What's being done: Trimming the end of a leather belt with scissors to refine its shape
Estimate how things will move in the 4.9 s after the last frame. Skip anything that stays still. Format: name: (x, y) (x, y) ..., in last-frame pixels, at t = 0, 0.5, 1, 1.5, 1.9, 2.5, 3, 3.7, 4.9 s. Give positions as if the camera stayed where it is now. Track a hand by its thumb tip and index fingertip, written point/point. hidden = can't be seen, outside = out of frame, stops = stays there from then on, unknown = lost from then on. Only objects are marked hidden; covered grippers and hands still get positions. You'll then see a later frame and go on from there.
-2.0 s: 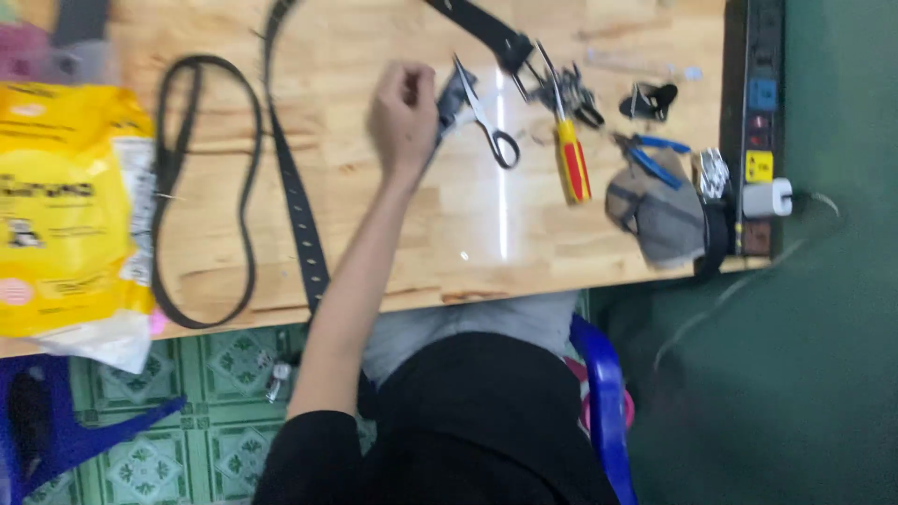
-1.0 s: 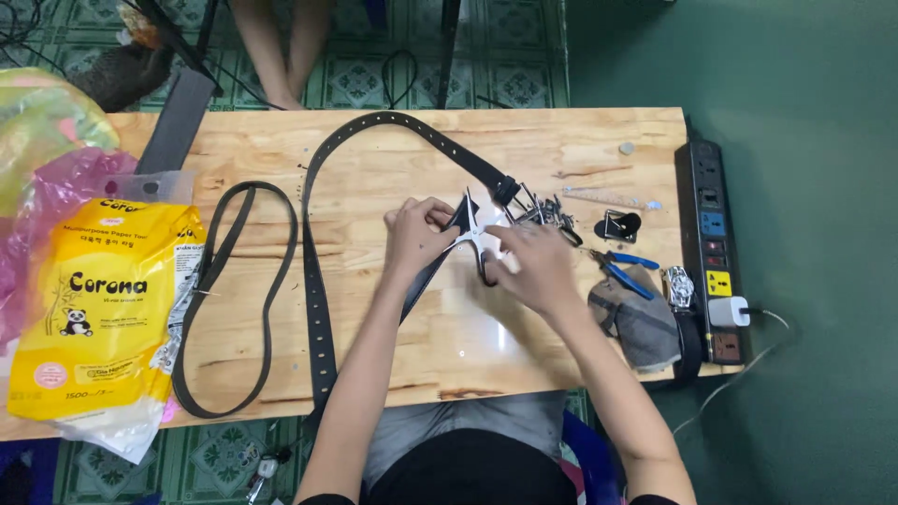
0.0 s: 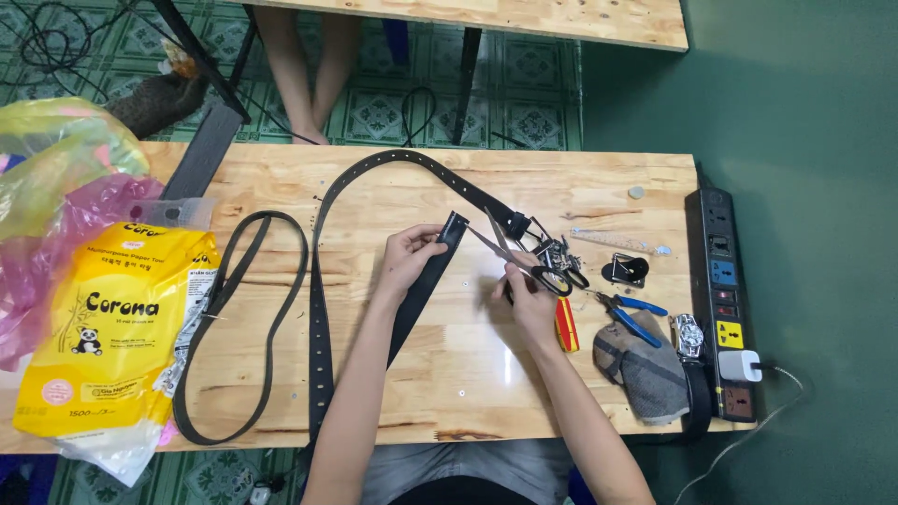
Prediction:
black-handled scissors: (511, 257) (518, 255) (512, 254) (510, 255) (501, 259) (513, 261) (500, 268) (497, 269) (490, 258)
left hand: (447, 247)/(444, 229) (451, 248)/(448, 231) (451, 251)/(449, 232) (449, 250)/(447, 231) (451, 250)/(451, 232) (451, 251)/(450, 232) (449, 248)/(446, 230) (455, 250)/(457, 236) (461, 255)/(467, 232)
right hand: (509, 265)/(504, 251) (519, 261)/(516, 239) (513, 265)/(512, 240) (513, 264)/(512, 235) (506, 267)/(502, 244) (520, 266)/(515, 253) (507, 269)/(498, 246) (500, 275)/(491, 258) (493, 282)/(483, 265)

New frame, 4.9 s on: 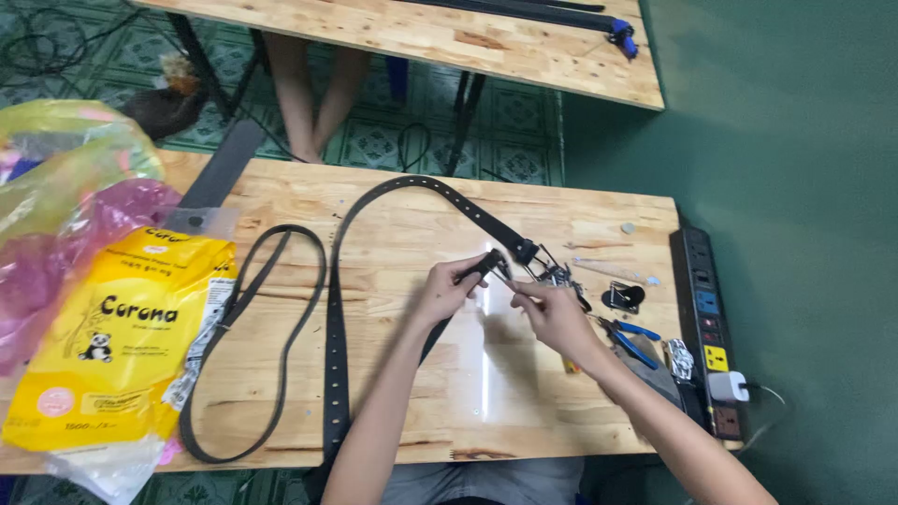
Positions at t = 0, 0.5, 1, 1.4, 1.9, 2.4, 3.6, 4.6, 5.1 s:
black-handled scissors: (508, 279) (481, 275) (505, 278) (508, 280) (491, 276) (489, 283) (492, 287) (495, 273) (504, 277)
right hand: (518, 299)/(508, 284) (512, 294)/(497, 282) (506, 284)/(495, 276) (507, 285)/(495, 275) (519, 285)/(503, 286) (526, 283)/(509, 281) (527, 286)/(509, 282) (516, 285)/(498, 279) (505, 278)/(498, 272)

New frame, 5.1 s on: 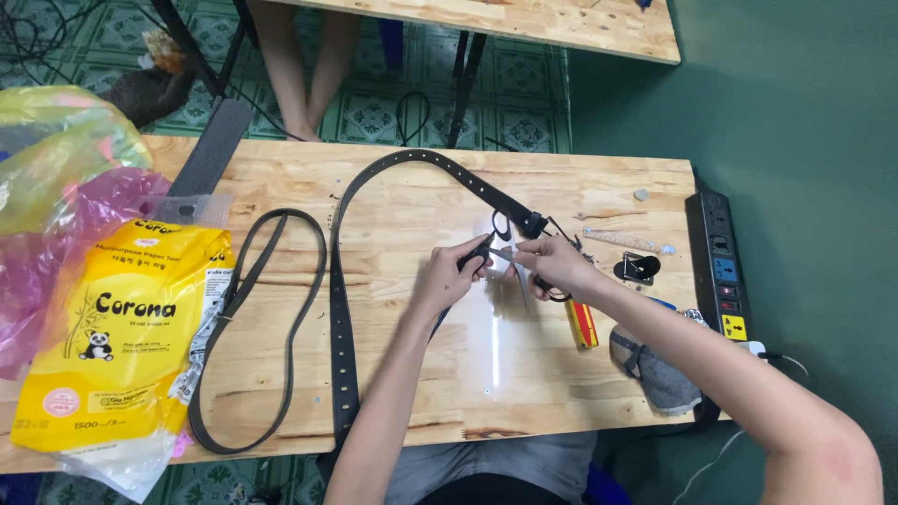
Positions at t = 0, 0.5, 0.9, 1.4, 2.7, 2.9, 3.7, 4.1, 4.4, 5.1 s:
black-handled scissors: (511, 254) (508, 248) (511, 250) (512, 248) (515, 258) (519, 259) (526, 251) (532, 255) (536, 253) (523, 244)
left hand: (478, 258)/(490, 233) (480, 258)/(490, 232) (480, 253)/(487, 227) (479, 251)/(482, 228) (481, 251)/(487, 227) (488, 257)/(495, 231) (484, 252)/(490, 226) (484, 255)/(492, 231) (484, 253)/(490, 231) (473, 236)/(478, 227)
right hand: (512, 255)/(505, 248) (515, 257)/(506, 264) (521, 262)/(513, 234) (554, 281)/(523, 254) (524, 269)/(519, 257) (535, 257)/(529, 251) (563, 244)/(554, 237) (575, 254)/(565, 252) (573, 253)/(568, 245) (568, 258)/(562, 248)

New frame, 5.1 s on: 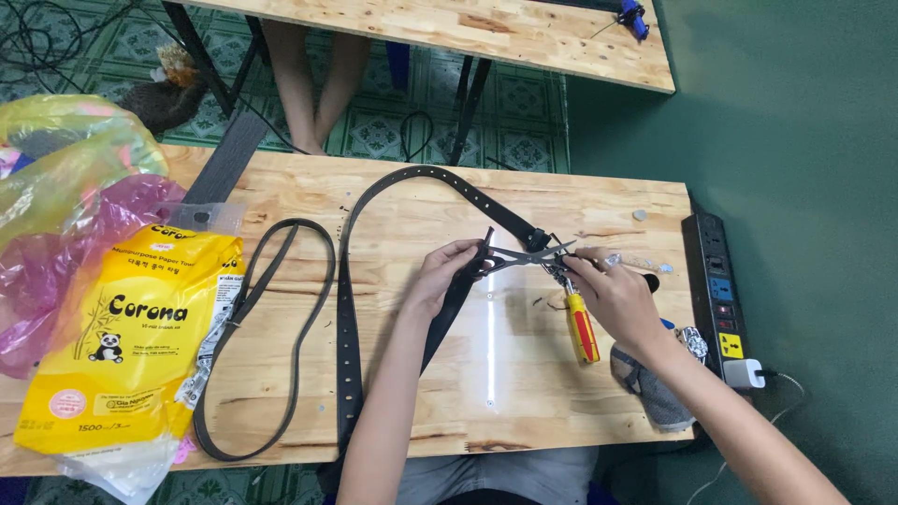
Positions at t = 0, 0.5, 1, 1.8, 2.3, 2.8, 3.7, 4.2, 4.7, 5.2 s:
right hand: (571, 272)/(565, 262) (561, 291)/(554, 283) (567, 296)/(561, 277) (578, 284)/(567, 258) (562, 283)/(547, 285) (560, 290)/(555, 267) (572, 273)/(562, 252) (557, 279)/(556, 302) (556, 283)/(553, 259) (569, 262)/(558, 244)

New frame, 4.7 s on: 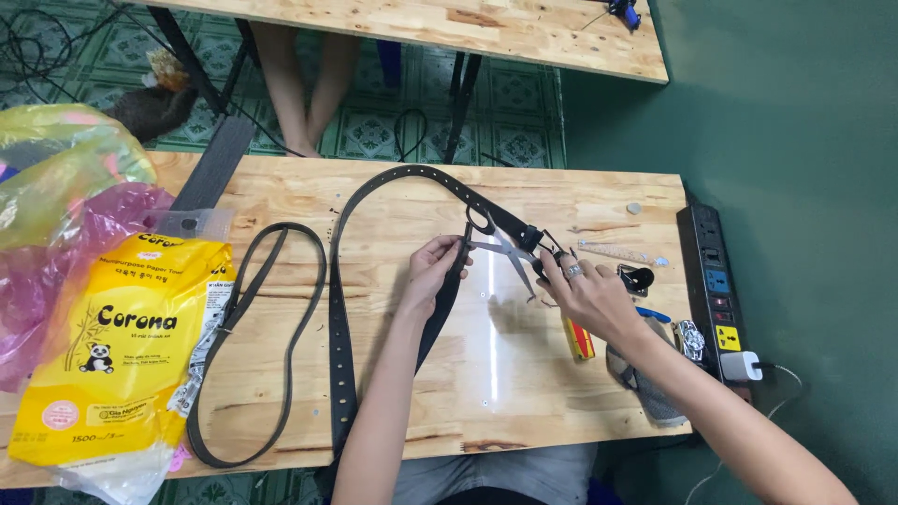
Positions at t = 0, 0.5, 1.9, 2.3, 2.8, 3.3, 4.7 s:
black-handled scissors: (509, 250) (520, 260) (510, 250) (520, 253) (527, 257) (507, 249) (505, 248)
right hand: (546, 279)/(543, 255) (559, 258)/(548, 240) (558, 281)/(553, 262) (560, 269)/(562, 232) (564, 274)/(558, 258) (562, 284)/(557, 252) (558, 287)/(547, 257)

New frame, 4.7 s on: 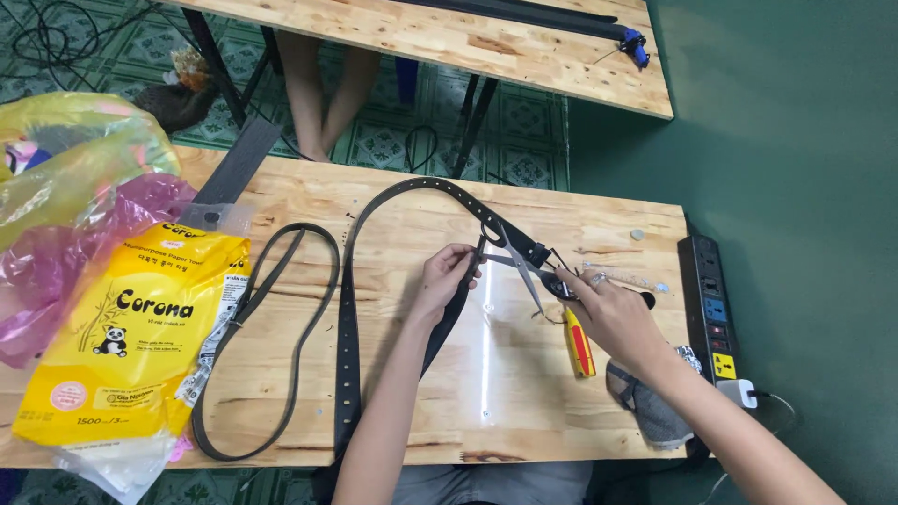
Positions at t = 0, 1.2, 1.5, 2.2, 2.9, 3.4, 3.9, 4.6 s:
black-handled scissors: (519, 262) (524, 270) (519, 271) (534, 303) (526, 282) (474, 260) (466, 251) (466, 251)
black leather belt with holes and buckle: (348, 281) (353, 281) (354, 283) (362, 282) (358, 281) (357, 281) (362, 276) (375, 279)
left hand: (474, 255)/(476, 251) (476, 256)/(478, 254) (475, 255)/(476, 255) (492, 270)/(493, 261) (458, 243)/(470, 248) (459, 238)/(466, 238) (500, 270)/(497, 268) (522, 308)/(524, 292)
right hand: (568, 304)/(559, 274) (568, 295)/(557, 276) (566, 310)/(566, 286) (576, 319)/(570, 352) (559, 299)/(550, 333) (495, 275)/(486, 297) (549, 303)/(562, 271) (537, 302)/(539, 296)

